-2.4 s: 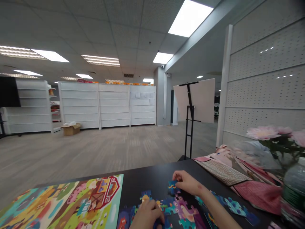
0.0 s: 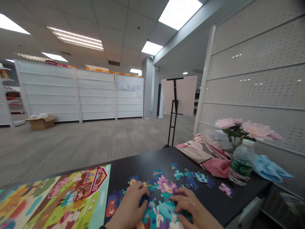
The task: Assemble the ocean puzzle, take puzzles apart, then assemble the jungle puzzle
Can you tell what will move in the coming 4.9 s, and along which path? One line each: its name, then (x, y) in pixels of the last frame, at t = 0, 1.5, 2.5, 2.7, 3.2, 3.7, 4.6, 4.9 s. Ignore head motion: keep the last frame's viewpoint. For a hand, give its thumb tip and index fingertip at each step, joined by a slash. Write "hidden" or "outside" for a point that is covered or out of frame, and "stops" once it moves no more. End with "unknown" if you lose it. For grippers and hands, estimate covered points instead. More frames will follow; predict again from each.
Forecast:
dark puzzle piece with yellow streaks: hidden (189, 188) (151, 174) (151, 175) (152, 176) (152, 176) hidden hidden
turquoise patterned puzzle piece: (179, 174) (179, 174) (179, 174) (179, 174) (179, 175) (175, 173) (139, 173) (124, 180)
left hand: (144, 203)/(151, 199) (144, 204)/(150, 200) (144, 203)/(150, 198) (144, 204)/(150, 199) (143, 204)/(150, 198) (144, 205)/(150, 198) (119, 173)/(118, 173) (113, 171)/(113, 171)
right hand: (181, 216)/(174, 213) (193, 194)/(184, 179) (151, 175)/(150, 173) (150, 174)/(149, 175) (183, 177)/(181, 174) (180, 174)/(176, 170) (138, 168)/(140, 167) (127, 175)/(126, 173)

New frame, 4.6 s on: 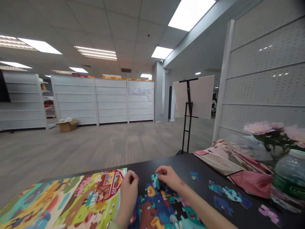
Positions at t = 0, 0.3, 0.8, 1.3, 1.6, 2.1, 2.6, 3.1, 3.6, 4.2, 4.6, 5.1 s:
turquoise patterned puzzle piece: (155, 181) (140, 187) (141, 191) (141, 188) (140, 190) (141, 187) (141, 186) (141, 187) (141, 187) (175, 196) (179, 196) (178, 199)
left hand: (136, 179)/(135, 180) (130, 176)/(130, 176) (132, 177)/(131, 177) (140, 193)/(143, 181) (140, 192)/(145, 185) (140, 193)/(144, 179) (139, 195)/(143, 172) (140, 197)/(141, 174) (139, 199)/(139, 174) (147, 204)/(148, 198) (144, 202)/(149, 199) (144, 201)/(149, 198)
right hand: (154, 175)/(156, 174) (144, 182)/(142, 179) (144, 188)/(142, 188) (152, 173)/(146, 175) (152, 178)/(145, 180) (149, 184)/(143, 184) (146, 182)/(141, 179) (142, 181)/(142, 178) (142, 179)/(143, 178) (177, 192)/(175, 188) (180, 196)/(177, 189) (180, 198)/(183, 196)

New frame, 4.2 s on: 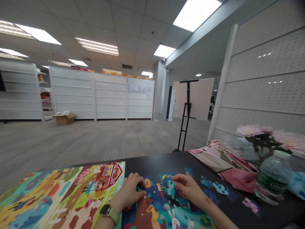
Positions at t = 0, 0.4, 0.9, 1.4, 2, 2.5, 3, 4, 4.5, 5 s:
blue and teal edge puzzle piece: (189, 172) (189, 172) (189, 172) (189, 172) (189, 172) (189, 172) (189, 172) (184, 168) (166, 167) (177, 170)
turquoise patterned puzzle piece: (171, 187) (174, 187) (173, 190) (172, 194) (173, 193) hidden hidden hidden hidden hidden
dark blue corner puzzle piece: (212, 196) (212, 196) (212, 196) (212, 196) (212, 196) (212, 196) (152, 180) (130, 184) stops
left hand: (144, 193)/(145, 189) (141, 192)/(146, 189) (141, 192)/(146, 189) (141, 192)/(145, 189) (141, 193)/(145, 191) (140, 192)/(145, 190) (124, 165)/(128, 164) (126, 186)/(130, 180) stops
right hand: (172, 184)/(171, 180) (175, 188)/(173, 181) (175, 189)/(178, 188) (176, 199)/(171, 190) (177, 205)/(169, 202) (223, 200)/(214, 189) (155, 179)/(153, 176) (178, 169)/(178, 166) (163, 163)/(164, 162) (176, 167)/(173, 166)

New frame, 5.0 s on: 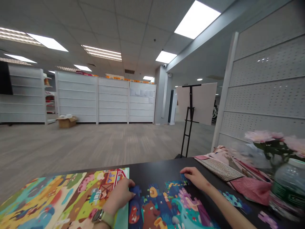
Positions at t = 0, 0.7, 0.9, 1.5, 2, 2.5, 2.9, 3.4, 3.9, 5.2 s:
navy and teal puzzle piece: (217, 193) (217, 193) (217, 193) (217, 193) (216, 193) (178, 186) (145, 186) (144, 186) (144, 190) (146, 182)
right hand: (183, 175)/(179, 174) (185, 181)/(182, 182) (186, 179)/(182, 181) (201, 174)/(202, 173) (219, 199)/(217, 191) (178, 184)/(179, 182) (146, 186)/(141, 180) (146, 183)/(139, 179) (145, 189)/(143, 186) (148, 178)/(144, 175)

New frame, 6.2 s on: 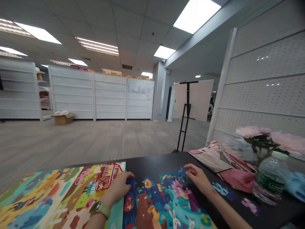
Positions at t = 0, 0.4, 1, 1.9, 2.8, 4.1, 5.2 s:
navy and teal puzzle piece: (183, 174) (184, 181) (183, 178) (156, 178) hidden hidden hidden
light blue spotted puzzle piece: (220, 189) (220, 189) (220, 189) (220, 189) (217, 184) (164, 172) (176, 177)
left hand: (126, 187)/(133, 178) (125, 186)/(133, 178) (144, 186)/(144, 181) (149, 193)/(154, 181) (143, 183)/(148, 177) (145, 181)/(148, 178) (131, 170)/(135, 168)
right hand: (185, 172)/(182, 170) (187, 180)/(185, 178) (185, 178)/(182, 174) (155, 175)/(154, 177) (215, 188)/(210, 179) (167, 171)/(164, 168) (175, 173)/(177, 174)

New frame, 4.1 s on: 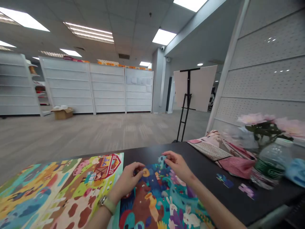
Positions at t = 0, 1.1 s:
light blue spotted puzzle piece: (163, 162) (174, 167)
left hand: (143, 171)/(146, 168) (129, 161)/(133, 159)
right hand: (165, 161)/(162, 158) (173, 163)/(175, 163)

